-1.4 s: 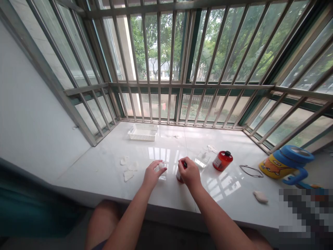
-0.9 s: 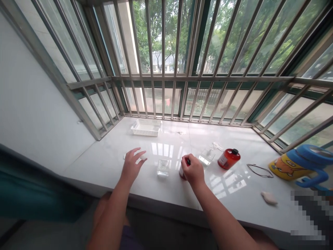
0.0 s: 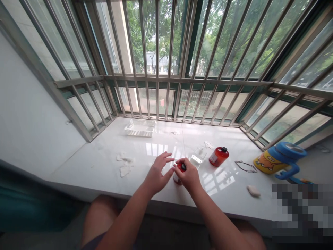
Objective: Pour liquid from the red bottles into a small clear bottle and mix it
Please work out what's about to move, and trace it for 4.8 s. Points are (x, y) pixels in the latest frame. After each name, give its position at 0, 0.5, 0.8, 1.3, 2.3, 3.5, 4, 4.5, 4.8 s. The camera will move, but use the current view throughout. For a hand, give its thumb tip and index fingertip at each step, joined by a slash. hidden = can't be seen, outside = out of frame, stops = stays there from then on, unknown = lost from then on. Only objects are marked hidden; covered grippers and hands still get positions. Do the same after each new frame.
small black bottle cap: (183, 167) (184, 165) (184, 166) (185, 167) (184, 167) (184, 165) (171, 168) (136, 171) (136, 173)
left hand: (172, 168)/(174, 160) (185, 169)/(187, 167) (184, 168)/(185, 164) (181, 165)/(182, 164) (184, 169)/(182, 160) (186, 170)/(188, 166) (173, 171)/(171, 166) (136, 173)/(138, 171) (144, 174)/(142, 169)
right hand: (176, 166)/(179, 163) (179, 168)/(188, 152) (178, 167)/(186, 152) (178, 167)/(186, 153) (178, 167)/(184, 154) (179, 167)/(184, 156) (178, 167)/(181, 162) stops

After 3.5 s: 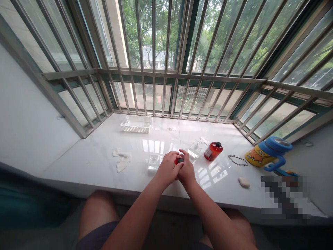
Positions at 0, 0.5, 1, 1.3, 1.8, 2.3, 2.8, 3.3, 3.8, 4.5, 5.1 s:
red bottle with white label: (178, 164) (177, 167) (176, 167) (176, 167) (176, 167) (179, 167) (179, 167) (179, 166) (178, 174) stops
clear square bottle: (153, 162) (153, 162) (153, 162) (153, 162) (155, 163) (157, 170) (180, 190) (203, 171) (196, 167) (194, 169) (193, 169)
small black bottle cap: (180, 160) (167, 163) (132, 166) stops
left hand: (181, 164)/(184, 160) (169, 165)/(167, 161) (132, 168)/(134, 167) (140, 169)/(138, 164) (159, 169)/(156, 155) (165, 182)/(156, 158) (188, 212)/(184, 176) (185, 181)/(176, 153) (184, 182)/(177, 166) stops
right hand: (175, 161)/(180, 151) (174, 161)/(177, 157) (173, 160)/(176, 159) (173, 160)/(176, 158) (171, 161)/(177, 156) (181, 168)/(182, 161) (188, 183)/(179, 177) (211, 168)/(205, 163) (201, 166)/(203, 163) (191, 171)/(198, 166) (189, 170)/(197, 164)

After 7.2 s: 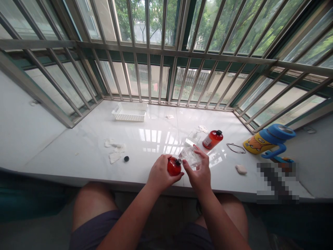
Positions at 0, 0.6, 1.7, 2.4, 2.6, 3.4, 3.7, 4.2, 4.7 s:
clear square bottle: (190, 157) (190, 156) (189, 156) (188, 156) (188, 156) (186, 155) (186, 155) stops
right hand: (185, 161)/(194, 152) (184, 160)/(193, 152) (183, 160)/(192, 151) (183, 160)/(192, 151) (183, 160)/(192, 151) (181, 160)/(190, 150) (181, 160)/(189, 150) stops

